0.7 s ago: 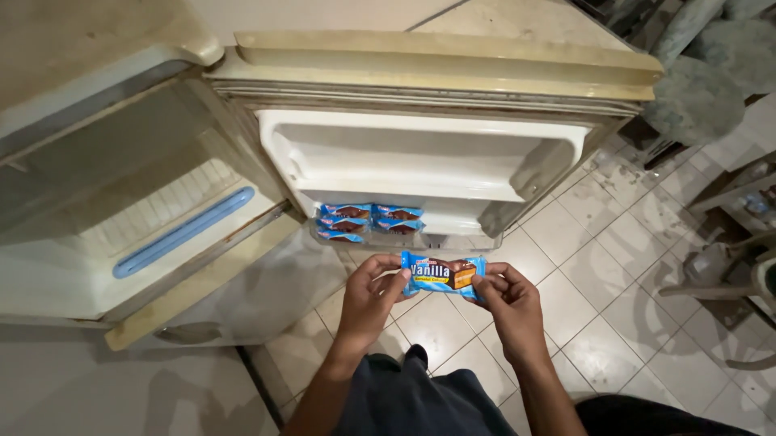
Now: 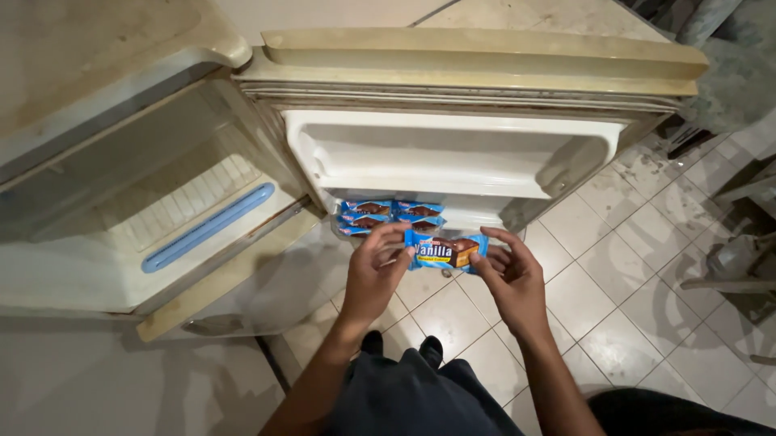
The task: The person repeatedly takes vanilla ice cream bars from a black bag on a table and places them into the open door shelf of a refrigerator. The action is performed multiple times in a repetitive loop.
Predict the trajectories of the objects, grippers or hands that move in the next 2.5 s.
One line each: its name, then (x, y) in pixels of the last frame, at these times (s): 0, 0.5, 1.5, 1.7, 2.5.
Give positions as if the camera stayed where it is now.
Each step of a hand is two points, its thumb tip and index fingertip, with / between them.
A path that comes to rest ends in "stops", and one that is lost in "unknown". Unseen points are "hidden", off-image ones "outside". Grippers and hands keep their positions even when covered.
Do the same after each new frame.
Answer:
blue-wrapped vanilla ice cream bar: (446, 253) (435, 217) (422, 216) stops
left hand: (414, 250)/(408, 226) (411, 216)/(407, 206) (397, 219)/(400, 219) (395, 224)/(397, 224) (397, 224)/(399, 218)
right hand: (471, 257)/(482, 228) (454, 225)/(467, 217) (448, 222)/(447, 218) stops

